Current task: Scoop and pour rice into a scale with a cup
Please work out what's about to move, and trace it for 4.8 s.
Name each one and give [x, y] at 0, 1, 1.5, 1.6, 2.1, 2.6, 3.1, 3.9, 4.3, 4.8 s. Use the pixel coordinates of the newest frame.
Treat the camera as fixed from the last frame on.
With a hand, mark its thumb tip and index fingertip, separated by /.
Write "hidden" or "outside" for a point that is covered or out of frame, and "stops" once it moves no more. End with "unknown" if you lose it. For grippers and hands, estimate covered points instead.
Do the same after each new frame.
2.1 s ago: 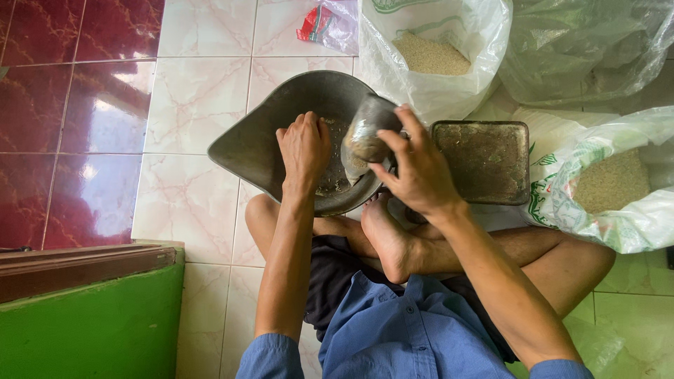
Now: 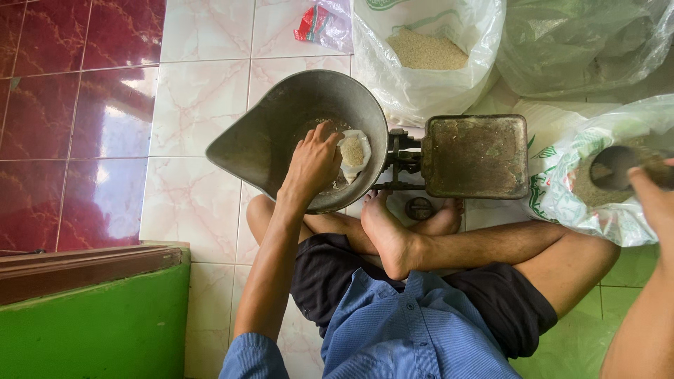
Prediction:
metal tin cup: [632, 169] [359, 122] [367, 117] [405, 108] [621, 168] [608, 169] [673, 148] [356, 121] [356, 120] outside
left hand: [333, 150]/[341, 136] [322, 131]/[316, 129] [316, 120]/[315, 141] [321, 124]/[320, 151] [341, 143]/[327, 160] [339, 142]/[326, 159] [338, 142]/[325, 160] [306, 124]/[308, 122] [314, 130]/[319, 126] [358, 175]/[352, 169]
right hand: [634, 166]/[644, 166] [359, 157]/[367, 121] [368, 153]/[376, 118] [397, 151]/[429, 111] [611, 174]/[649, 164] [591, 183]/[619, 161] outside/[661, 182] [356, 157]/[361, 120] [363, 156]/[363, 126] outside

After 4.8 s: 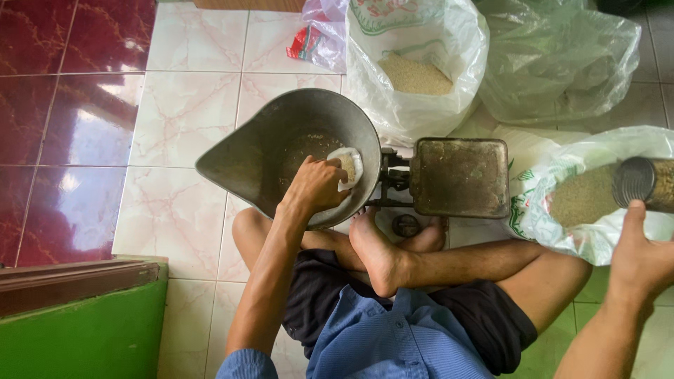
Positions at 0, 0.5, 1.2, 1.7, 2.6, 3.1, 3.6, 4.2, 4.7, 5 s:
metal tin cup: [647, 183] [602, 198] [566, 196] [616, 186] [352, 145] [422, 138] [596, 195] [587, 197] [527, 156] [389, 142]
left hand: [350, 192]/[344, 186] [352, 181]/[351, 178] [331, 169]/[341, 150] [334, 158]/[328, 149] [311, 134]/[306, 147] [318, 142]/[312, 160] [334, 164]/[321, 173] [332, 163]/[322, 171] [338, 162]/[324, 175] [325, 143]/[320, 153]
right hand: [641, 202]/[657, 214] [586, 212]/[623, 194] [543, 200]/[571, 189] [625, 190]/[617, 196] [350, 176]/[361, 142] [408, 172]/[455, 145] [577, 210]/[630, 193] [579, 206]/[616, 185] [528, 180]/[574, 160] [385, 171]/[427, 131]

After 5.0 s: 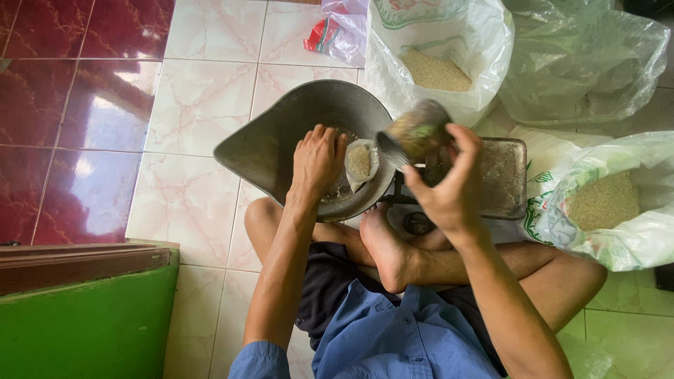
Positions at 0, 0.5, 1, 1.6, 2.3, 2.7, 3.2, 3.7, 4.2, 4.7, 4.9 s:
metal tin cup: [415, 134] [362, 138] [648, 176] [580, 193] [590, 191] [590, 191] [590, 191] [585, 194] [584, 197] [584, 200] [589, 195]
left hand: [343, 135]/[336, 145] [322, 126]/[320, 132] [349, 149]/[339, 159] [346, 153]/[336, 162] [346, 155]/[339, 160] [346, 153]/[339, 158] [345, 156]/[338, 161] stops
right hand: [406, 164]/[451, 124] [366, 169]/[370, 136] [641, 194]/[653, 222] [558, 182]/[570, 176] [460, 157]/[460, 153] [439, 145]/[441, 144] [449, 142]/[447, 138] [562, 205]/[590, 188] [564, 209]/[591, 193] [567, 212]/[589, 197] [566, 209]/[596, 186]

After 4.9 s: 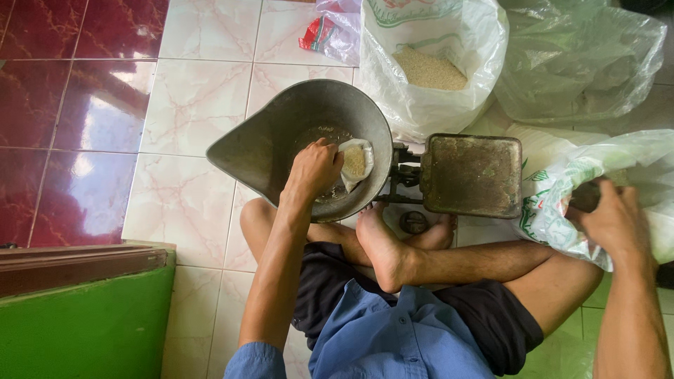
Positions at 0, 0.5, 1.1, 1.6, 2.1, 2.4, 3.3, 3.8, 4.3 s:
metal tin cup: [588, 195] [642, 176] [428, 136] [362, 135] [485, 123] [635, 196] [619, 194] [625, 192] [632, 194]
right hand: [565, 208]/[595, 185] [648, 187]/[665, 174] [413, 175]/[460, 124] [365, 167]/[378, 108] [451, 163]/[529, 124] [608, 205]/[643, 214] [604, 195]/[642, 196] [626, 200]/[629, 215] [620, 204]/[639, 219]

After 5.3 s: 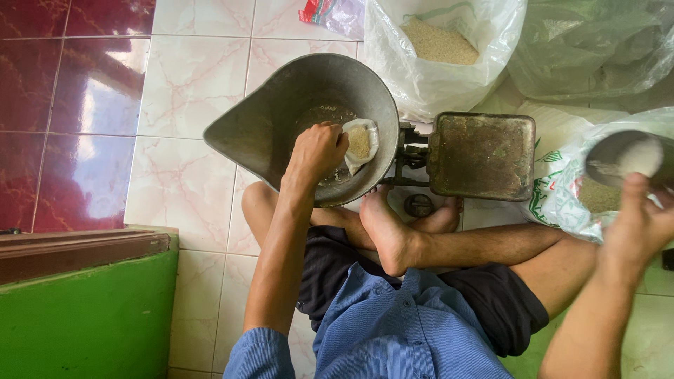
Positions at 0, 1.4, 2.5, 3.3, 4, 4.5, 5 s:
metal tin cup: [632, 161] [593, 108] [653, 176] [482, 114] [369, 116] [666, 167] [595, 186]
right hand: [633, 177]/[655, 176] [543, 147]/[637, 138] [631, 186]/outside [474, 147]/[522, 98] [370, 154]/[397, 98] [635, 179]/outside [574, 193]/[604, 194]

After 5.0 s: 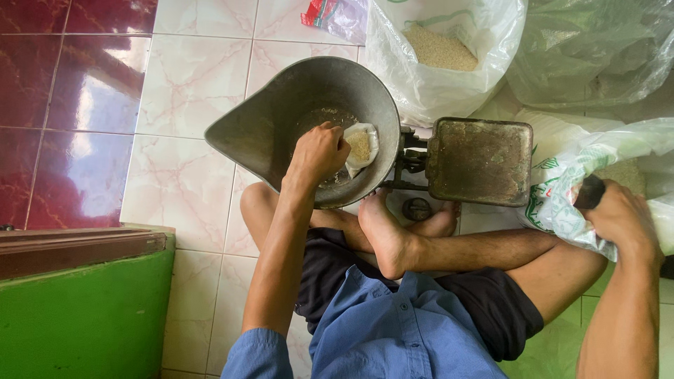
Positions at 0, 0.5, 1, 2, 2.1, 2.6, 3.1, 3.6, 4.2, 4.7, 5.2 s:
metal tin cup: [590, 193] [648, 175] [600, 152] [368, 118] [382, 115] [648, 182] [597, 185] [646, 175] [469, 123] [369, 119] [526, 118]
right hand: [570, 199]/[599, 200] [652, 187]/[652, 188] [587, 173]/[638, 153] [374, 155]/[392, 100] [382, 153]/[416, 94] [614, 192]/[669, 210] [569, 198]/[609, 190] [647, 188]/[647, 195] [456, 151]/[512, 115] [365, 157]/[391, 102] [489, 161]/[576, 138]

